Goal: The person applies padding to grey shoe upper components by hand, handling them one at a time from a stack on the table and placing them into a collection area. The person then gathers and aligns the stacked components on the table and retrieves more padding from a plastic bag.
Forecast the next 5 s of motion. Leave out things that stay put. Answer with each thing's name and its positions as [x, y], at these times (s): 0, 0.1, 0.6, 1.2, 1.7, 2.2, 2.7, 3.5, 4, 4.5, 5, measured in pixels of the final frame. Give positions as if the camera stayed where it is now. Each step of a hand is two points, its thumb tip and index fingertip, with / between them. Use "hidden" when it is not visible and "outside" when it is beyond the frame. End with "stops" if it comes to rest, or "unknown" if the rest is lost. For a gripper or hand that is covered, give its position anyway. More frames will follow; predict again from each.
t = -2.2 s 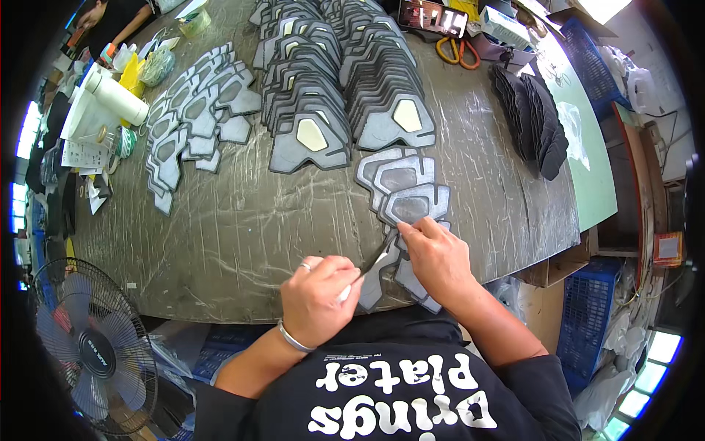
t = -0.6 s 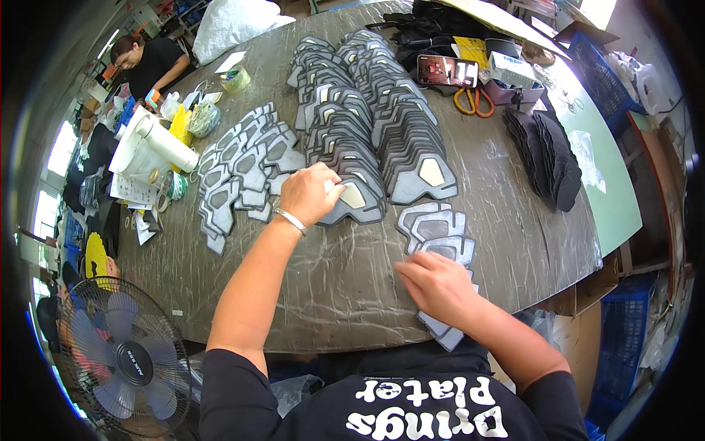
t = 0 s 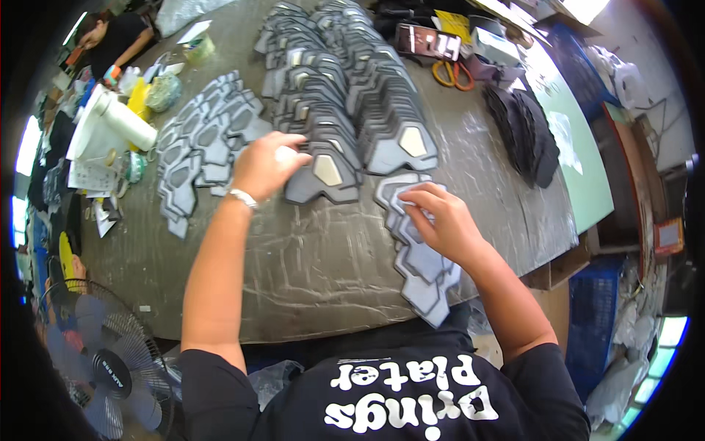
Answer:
bunch of cream padding pieces: [284, 157] [276, 165] hidden hidden [307, 287] [350, 307] [331, 292] [344, 319] hidden hidden hidden
grey shoe upper piece: [420, 240] [420, 240] [430, 242] [467, 311] [383, 272] [366, 272] stops
cream padding piece: hidden hidden hidden hidden hidden [353, 294] [358, 273] [365, 283] [372, 261] [337, 262] [342, 261]
left hand: [309, 161]/[303, 147] [302, 167]/[295, 152] [394, 277]/[400, 259] [394, 280]/[396, 260] [310, 263]/[318, 264] [332, 270]/[361, 266] [355, 280]/[354, 273] [351, 323]/[348, 305] [340, 320]/[341, 295] [337, 315]/[338, 289] [336, 313]/[338, 292]
right hand: [403, 211]/[397, 200] [447, 250]/[451, 234] [448, 228]/[455, 210] [492, 298]/[502, 290] [417, 260]/[420, 227] [364, 302]/[359, 276] [378, 280]/[376, 273] [387, 279]/[382, 281] [394, 259]/[392, 264] [361, 257]/[366, 265] [362, 254]/[372, 261]

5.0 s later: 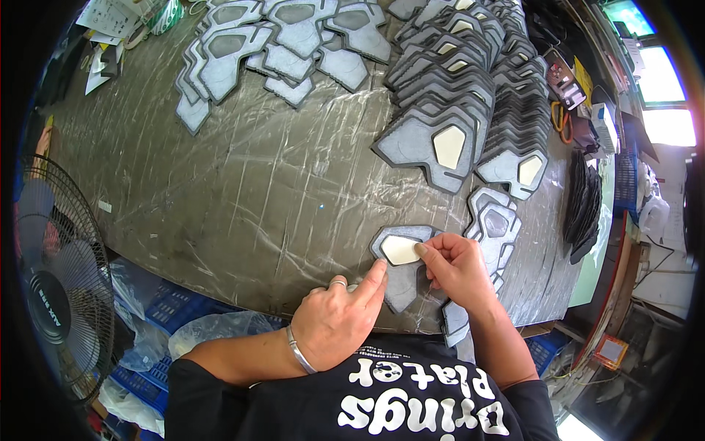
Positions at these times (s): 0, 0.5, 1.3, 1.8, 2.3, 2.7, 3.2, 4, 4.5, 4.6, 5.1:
bunch of cream padding pieces: hidden hidden hidden [349, 291] [367, 295] [393, 277] [428, 308] [445, 288] hidden hidden hidden
grey shoe upper piece: [402, 262] [402, 262] [398, 264] [435, 158] [445, 161] stops
cream padding piece: [401, 250] [400, 250] [400, 249] [456, 156] stops
cream padding piece: hidden hidden hidden hidden [407, 273] [433, 245] [459, 298] [486, 287] [499, 235] [502, 234] [496, 231]
left hand: [363, 303]/[376, 281] [362, 302]/[373, 282] [360, 304]/[372, 278] [376, 284]/[372, 255] [394, 280]/[394, 266] [425, 260]/[420, 248] [449, 309]/[459, 291] [460, 288]/[477, 276] [447, 234]/[468, 200] [445, 234]/[468, 199] [455, 221]/[475, 196]
right hand: [418, 247]/[420, 257] [417, 248]/[421, 260] [406, 256]/[416, 221] [448, 183]/[461, 167] [426, 282]/[420, 271] [461, 273]/[450, 264] [467, 303]/[465, 293] [504, 287]/[495, 285] [514, 236]/[505, 217] [515, 234]/[506, 221] [509, 228]/[501, 210]

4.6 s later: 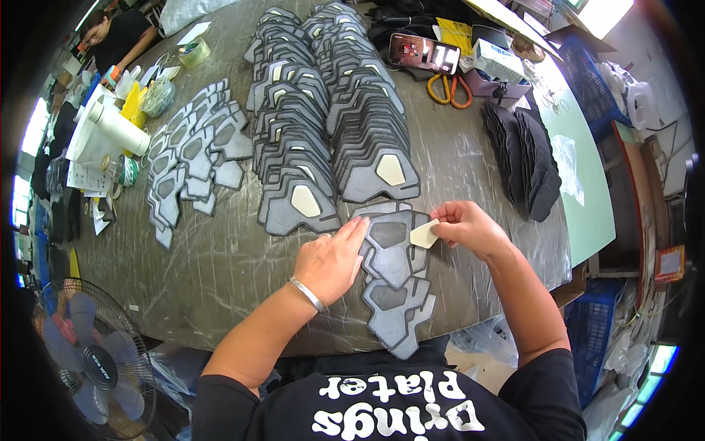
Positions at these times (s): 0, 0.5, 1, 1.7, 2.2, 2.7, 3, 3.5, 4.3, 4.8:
bunch of cream padding pieces: hidden hidden hidden hidden hidden [373, 240] hidden hidden [295, 326] [306, 337]
grey shoe upper piece: [391, 245] [390, 243] [392, 242] [392, 260] [407, 273] [399, 282] [388, 291] [376, 314] [319, 291] [319, 291]
cream padding piece: [424, 235] [416, 235] [411, 250] [424, 271] [433, 288] hidden hidden hidden [367, 284] [332, 317]
left hand: [356, 259]/[363, 221] [358, 245]/[368, 216] [364, 220]/[379, 206] [359, 222]/[380, 206] [354, 223]/[375, 204] [394, 256]/[389, 246] [390, 251]/[387, 248] [393, 247]/[390, 245] [311, 308]/[313, 304] [320, 322]/[326, 319]
right hand: [433, 229]/[428, 219] [424, 226]/[416, 212] [422, 248]/[406, 235] [420, 268]/[413, 257] [445, 285]/[441, 276] [435, 298]/[429, 292] [422, 313]/[416, 304] [411, 350]/[404, 342] [375, 270]/[373, 256] [341, 307]/[343, 296]

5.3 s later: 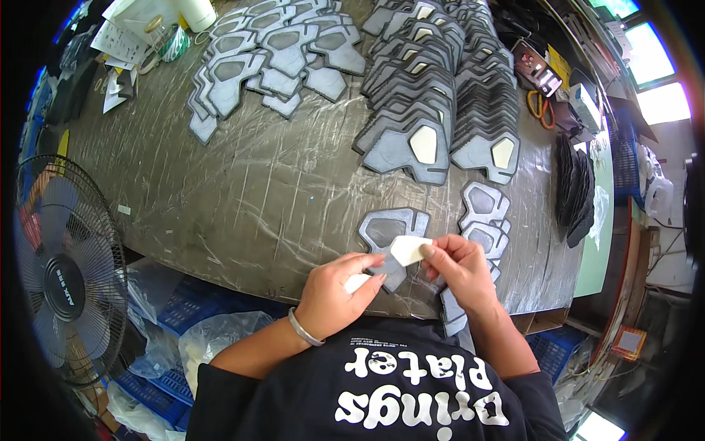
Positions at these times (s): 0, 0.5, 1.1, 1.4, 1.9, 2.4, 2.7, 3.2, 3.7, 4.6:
bunch of cream padding pieces: [357, 283] hidden hidden hidden hidden [326, 286] [350, 283] [414, 295] [459, 291] [407, 299]
grey shoe upper piece: [391, 241] [391, 241] [391, 241] [391, 241] [391, 241] [412, 170] [416, 160] stops
cream padding piece: [410, 250] [388, 234] [388, 235] [388, 236] [386, 233] [428, 166] [434, 156] stops
grey shoe upper piece: [454, 306] [454, 306] [454, 306] [454, 306] [454, 306] [454, 306] [454, 306] [454, 306] [481, 292] [497, 318]
left hand: [382, 280]/[381, 263] [355, 285]/[365, 259] [354, 283]/[365, 263] [354, 284]/[371, 256] [353, 284]/[371, 250] [351, 282]/[355, 271] [377, 273]/[376, 264] [430, 298]/[441, 274] [469, 291]/[487, 266] [431, 303]/[446, 303]
right hand: [421, 251]/[419, 255] [405, 231]/[409, 243] unknown

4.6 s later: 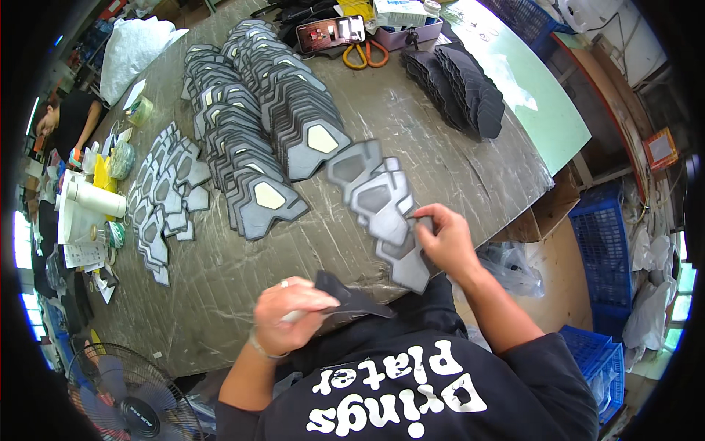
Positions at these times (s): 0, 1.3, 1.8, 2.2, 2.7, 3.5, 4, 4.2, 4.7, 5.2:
bunch of cream padding pieces: [293, 315] [301, 288] [301, 270] [281, 283] [319, 308] hidden hidden hidden hidden hidden
grey shoe upper piece: [350, 298] [271, 210] stops
cream padding piece: hidden [313, 286] [307, 267] [280, 272] [313, 270] [335, 261] [330, 263] stops
left hand: [331, 306]/[331, 301] [294, 269]/[299, 263] [298, 258]/[306, 251] [250, 262]/[280, 256] [308, 279]/[319, 276] [326, 304]/[315, 283] [323, 305]/[316, 284] [322, 305]/[317, 285] [321, 308]/[317, 286] [319, 307]/[319, 281]
right hand: [418, 228]/[416, 218] [325, 297]/[319, 275] [311, 277]/[311, 271] [295, 281]/[290, 263] [332, 269]/[324, 268] [346, 251]/[356, 257] [338, 252]/[351, 258] [341, 253]/[352, 258] [342, 255]/[353, 259] [345, 257]/[358, 250]

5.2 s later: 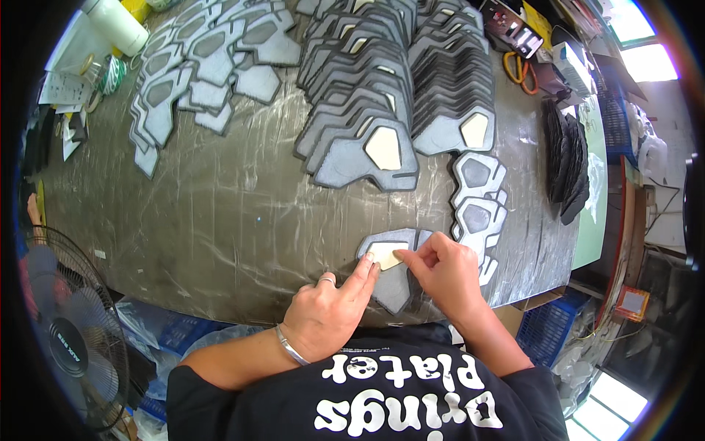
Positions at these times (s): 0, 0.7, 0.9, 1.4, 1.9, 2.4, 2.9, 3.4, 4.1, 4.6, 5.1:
bunch of cream padding pieces: hidden [316, 297] [354, 291] [388, 304] [428, 288] hidden hidden hidden hidden hidden hidden
cream padding piece: [387, 255] [391, 160] stops
cream padding piece: hidden hidden [362, 274] [424, 264] [485, 270] [507, 252] [519, 237] [515, 219] [501, 225] [499, 241] [484, 236]
left hand: [352, 297]/[370, 270] [328, 270]/[327, 260] [347, 248]/[359, 237] [406, 280]/[415, 269] [444, 284]/[455, 265] [440, 264]/[446, 237] [467, 268]/[483, 252] [469, 258]/[473, 254] [466, 258]/[470, 256] [459, 265]/[464, 264] [447, 259]/[454, 257]
right hand: [404, 255]/[421, 255] [406, 172]/[428, 153] [369, 288]/[371, 250] [448, 273]/[437, 265] [495, 275]/[487, 278] [516, 260]/[504, 260] [524, 248]/[514, 241] [517, 233]/[510, 220] [507, 235]/[501, 222] [505, 251]/[500, 242] [490, 246]/[490, 243]

